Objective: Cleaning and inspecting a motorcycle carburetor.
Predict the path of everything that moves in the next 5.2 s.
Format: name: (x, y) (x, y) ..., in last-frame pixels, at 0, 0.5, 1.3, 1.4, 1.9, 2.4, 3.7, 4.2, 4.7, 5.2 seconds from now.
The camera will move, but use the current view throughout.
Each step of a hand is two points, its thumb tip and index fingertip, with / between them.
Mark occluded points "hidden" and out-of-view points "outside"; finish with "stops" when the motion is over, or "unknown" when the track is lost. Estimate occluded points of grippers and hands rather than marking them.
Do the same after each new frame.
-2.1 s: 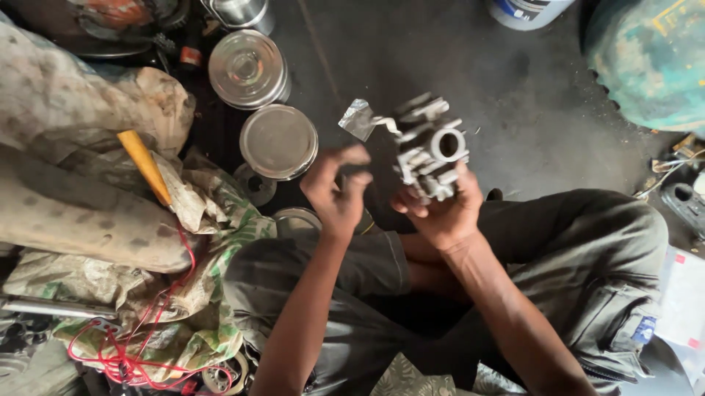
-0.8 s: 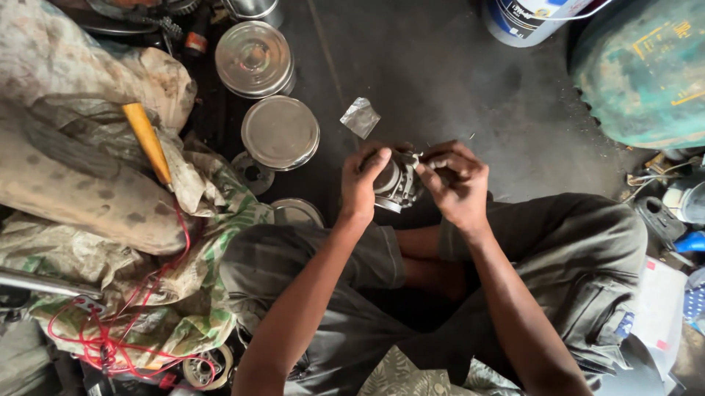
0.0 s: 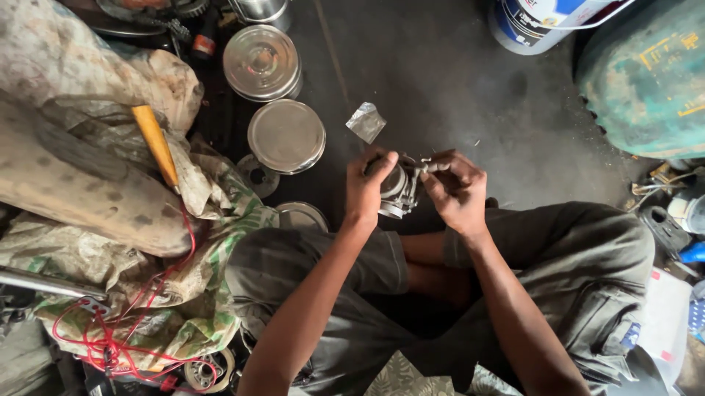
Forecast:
silver metal carburetor: (399, 185) (399, 185) (396, 184) (396, 185) (402, 181) (375, 172) (382, 169) (381, 170) (384, 172) (390, 177)
left hand: (394, 155)/(392, 165) (393, 154)/(390, 167) (389, 152)/(389, 164) (390, 152)/(386, 163) (396, 153)/(389, 157) (358, 138)/(360, 143) (371, 139)/(368, 150) (373, 141)/(373, 145) (374, 144)/(374, 147) (381, 144)/(383, 151)
right hand: (425, 173)/(427, 173) (423, 170)/(428, 175) (421, 172)/(423, 167) (423, 171)/(427, 167) (426, 165)/(432, 161) (399, 185)/(393, 175) (397, 174)/(404, 180) (400, 182)/(399, 171) (400, 180)/(406, 180) (408, 157)/(413, 133)

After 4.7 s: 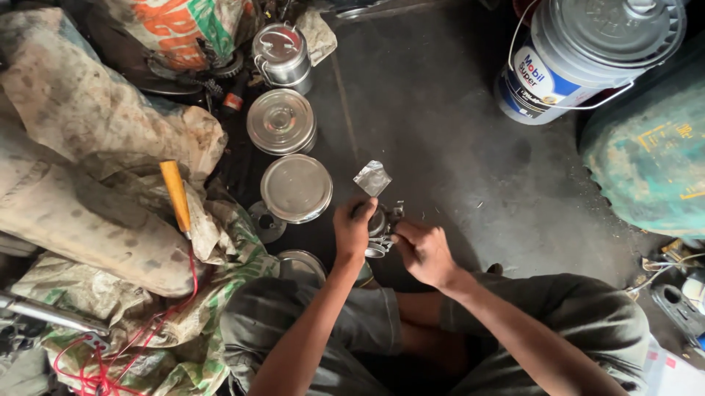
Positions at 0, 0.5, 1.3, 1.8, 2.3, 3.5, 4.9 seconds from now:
silver metal carburetor: (381, 229) (387, 234) (387, 233) (386, 218) (404, 213) (395, 206) (394, 197)
left hand: (374, 201)/(375, 204) (380, 203)/(382, 208) (379, 202)/(382, 206) (359, 190)/(371, 191) (408, 221)/(398, 193) (399, 214)/(383, 197) (398, 207)/(377, 186)
right hand: (395, 238)/(401, 239) (402, 220)/(406, 199) (406, 221)/(405, 210) (387, 243)/(396, 208) (411, 232)/(408, 186) (408, 236)/(405, 228) (406, 229)/(403, 230)

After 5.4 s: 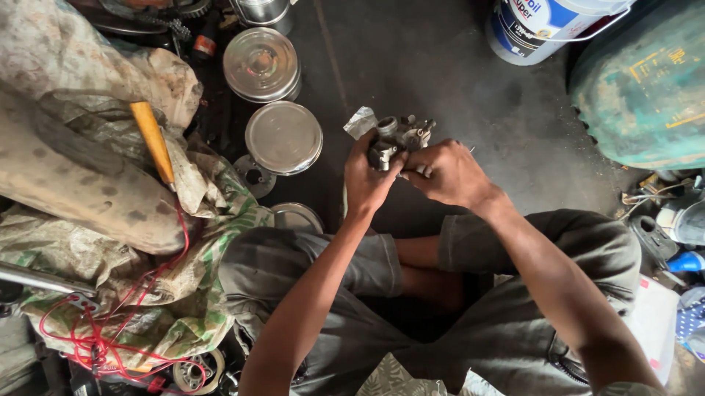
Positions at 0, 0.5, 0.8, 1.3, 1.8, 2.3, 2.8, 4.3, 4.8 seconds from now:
silver metal carburetor: (398, 141) (396, 140) (396, 143) (394, 141) (395, 141) (411, 154) (386, 162) (379, 158) (378, 157)
left hand: (404, 152)/(381, 129) (402, 151)/(379, 128) (402, 154)/(383, 132) (399, 152)/(376, 128) (404, 152)/(376, 127) (384, 143)/(381, 139) (364, 140)/(381, 140) (346, 127)/(381, 127) (355, 128)/(370, 134)
right hand: (407, 173)/(408, 168) (407, 173)/(405, 171) (405, 174)/(402, 175) (407, 168)/(404, 167) (403, 180)/(403, 173) (429, 161)/(435, 178) (415, 175)/(412, 170) (412, 171)/(408, 134) (393, 190)/(396, 179)

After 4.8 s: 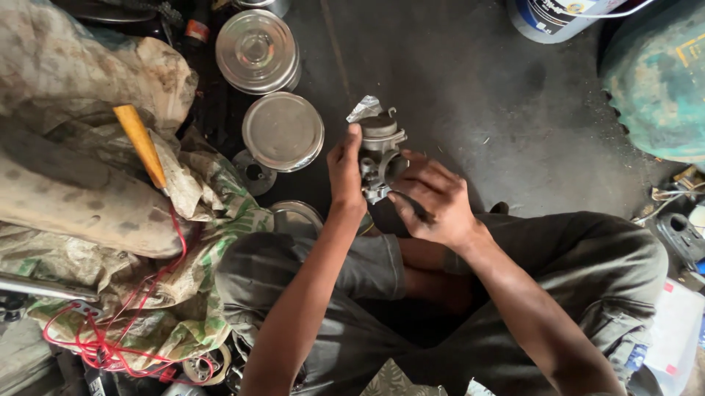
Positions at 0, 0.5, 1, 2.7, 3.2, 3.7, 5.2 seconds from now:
silver metal carburetor: (379, 157) (386, 160) (392, 182) (460, 155) (449, 151) (448, 151) (369, 172)
left hand: (354, 126)/(371, 131) (364, 128)/(379, 136) (370, 149)/(382, 157) (393, 354)/(389, 351) unknown
right hand: (393, 196)/(396, 186) (383, 199)/(388, 184) (391, 200)/(417, 157) (458, 151)/(469, 129) (450, 149)/(459, 130) (448, 146)/(458, 127) (407, 178)/(412, 169)

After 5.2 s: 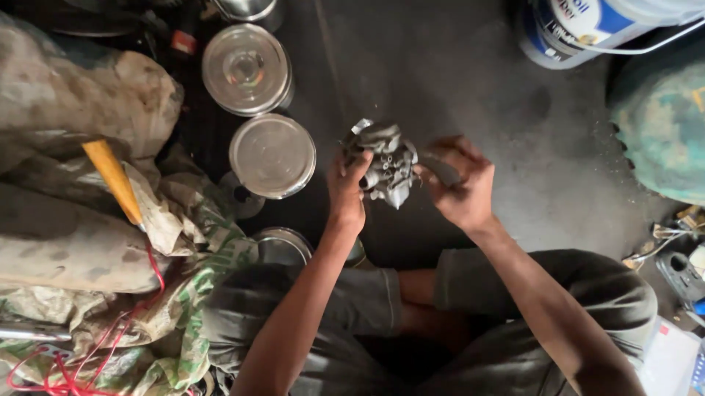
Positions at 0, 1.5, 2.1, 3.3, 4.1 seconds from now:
silver metal carburetor: (381, 163) (419, 143) (414, 140) stops
left hand: (368, 154)/(366, 138) (399, 166)/(393, 139) (386, 168)/(382, 140) (382, 164)/(382, 170) (380, 167)/(382, 157)
right hand: (418, 167)/(423, 157) (411, 171)/(423, 126) (402, 174)/(414, 116) (402, 182)/(410, 127) (405, 179)/(412, 126)

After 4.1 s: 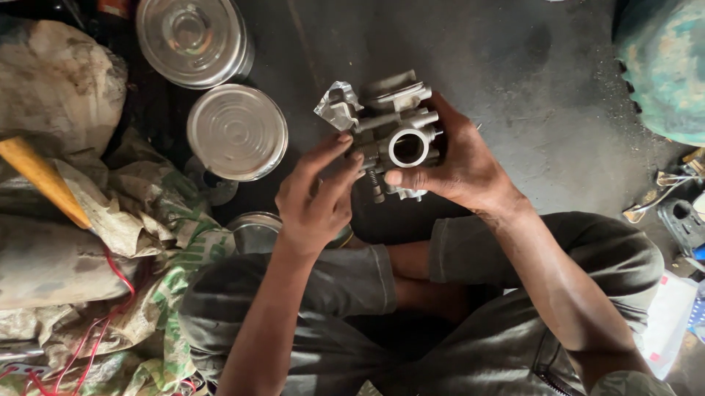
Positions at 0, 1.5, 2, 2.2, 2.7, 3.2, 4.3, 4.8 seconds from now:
silver metal carburetor: (397, 134) (394, 128) (393, 130) (396, 126) (388, 136) (383, 140) stops
left hand: (357, 162)/(360, 155) (356, 144)/(359, 157) (353, 145)/(358, 163) (357, 144)/(369, 141) (351, 147)/(368, 137) (342, 144)/(352, 167) (339, 138)/(352, 155) (333, 138)/(353, 159)
right hand: (389, 185)/(397, 105) (383, 169)/(402, 104) (387, 171)/(395, 106) (386, 168)/(400, 105) (382, 178)/(392, 114) (374, 178)/(391, 120) (374, 173)/(396, 118) (371, 172)/(396, 120)

